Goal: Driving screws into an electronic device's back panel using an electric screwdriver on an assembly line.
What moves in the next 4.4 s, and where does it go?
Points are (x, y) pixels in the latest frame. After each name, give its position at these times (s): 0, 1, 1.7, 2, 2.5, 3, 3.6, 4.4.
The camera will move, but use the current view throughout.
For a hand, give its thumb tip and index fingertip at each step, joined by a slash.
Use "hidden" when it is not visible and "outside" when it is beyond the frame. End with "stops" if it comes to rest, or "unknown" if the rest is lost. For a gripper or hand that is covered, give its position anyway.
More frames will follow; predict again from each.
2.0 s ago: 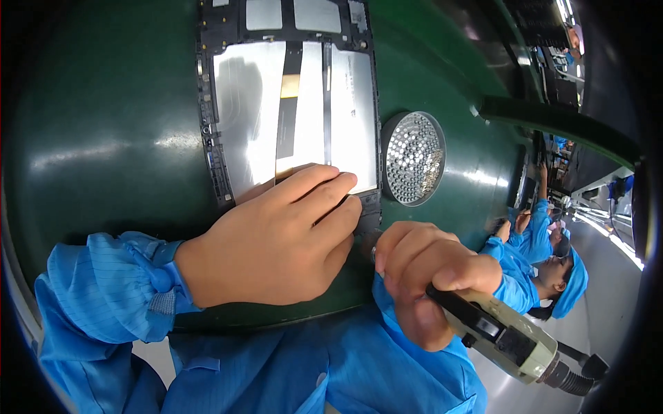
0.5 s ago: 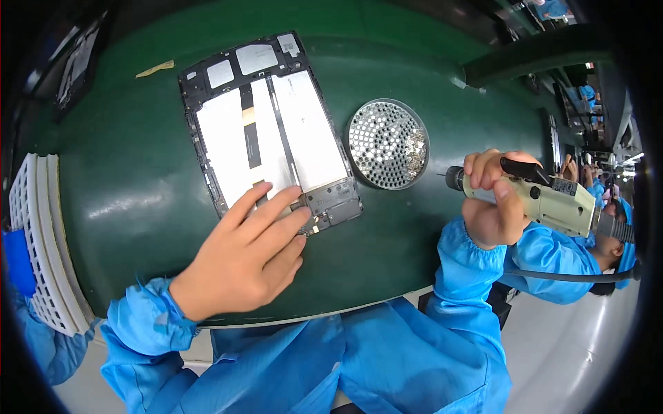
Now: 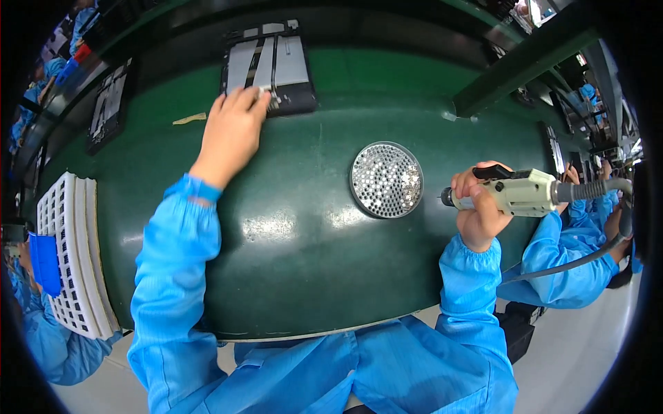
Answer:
pale green electric screwdriver: (515, 194) (481, 191) (480, 177) (477, 144) (482, 151) (485, 156) (484, 168) (490, 170)
open-backed black and silver tablet: (267, 70) (224, 58) stops
left hand: (260, 122)/(270, 101) (257, 125)/(252, 132) (264, 122)/(246, 138) (270, 136)/(260, 151) (298, 127)/(273, 145) (304, 139)/(280, 144) (305, 142)/(282, 153) (306, 148)/(289, 159)
right hand: (474, 187)/(482, 164) (453, 184)/(464, 166) (454, 173)/(463, 163) (446, 146)/(453, 124) (457, 155)/(463, 135) (457, 157)/(463, 137) (450, 164)/(464, 144) (456, 167)/(466, 147)

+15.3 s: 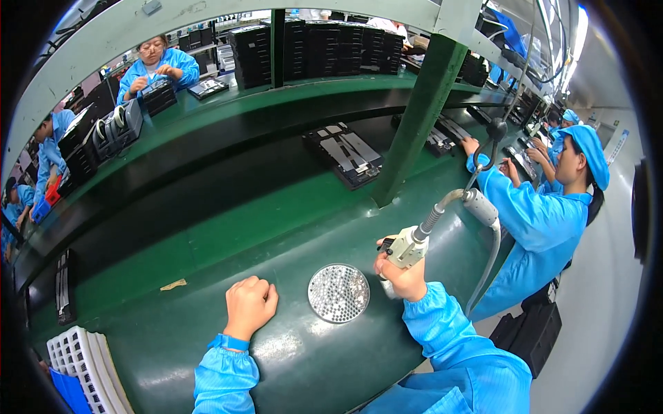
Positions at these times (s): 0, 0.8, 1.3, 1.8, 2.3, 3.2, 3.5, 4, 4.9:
pale green electric screwdriver: (406, 248) (406, 247) (406, 246) (399, 249) (403, 231) (395, 260) (408, 255) (430, 235) (418, 240)
open-backed black and silver tablet: (345, 153) (345, 153) (345, 153) (345, 153) (345, 153) (331, 164) (321, 195) (250, 345) (243, 338)
left hand: (271, 289)/(262, 298) (272, 289)/(265, 296) (272, 288)/(263, 297) (271, 287)/(264, 295) (261, 260)/(253, 261) (295, 210)/(307, 175) (267, 237)/(289, 206) (238, 370)/(249, 342) (296, 377)/(299, 366)
right hand: (376, 265)/(382, 242) (379, 261)/(383, 240) (379, 260)/(382, 239) (372, 266)/(375, 242) (386, 250)/(384, 225) (382, 279)/(380, 247) (389, 274)/(391, 244) (400, 253)/(398, 222) (392, 258)/(384, 226)

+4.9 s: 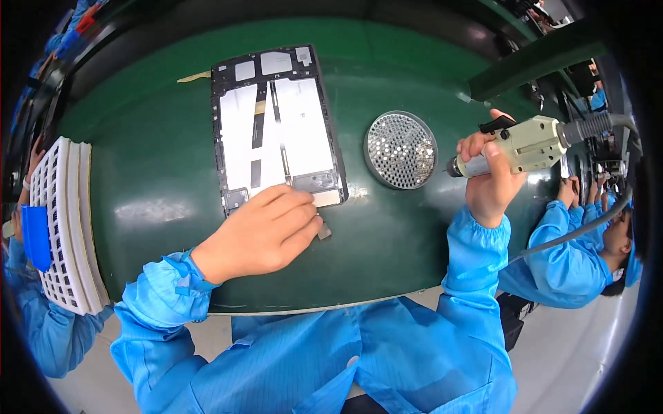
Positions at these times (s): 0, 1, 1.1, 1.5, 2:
pale green electric screwdriver: (523, 147) (530, 147) (533, 142) (505, 154) (486, 146)
open-backed black and silver tablet: (276, 131) (287, 113) (284, 115) (295, 121) (291, 132)
left hand: (303, 233)/(314, 218) (299, 219)/(312, 203) (300, 224)/(317, 204) (323, 229)/(344, 213) (324, 230)/(344, 216)
right hand: (491, 144)/(491, 109) (509, 138)/(508, 111) (514, 140)/(508, 108) (463, 159)/(472, 124) (452, 157)/(460, 120)

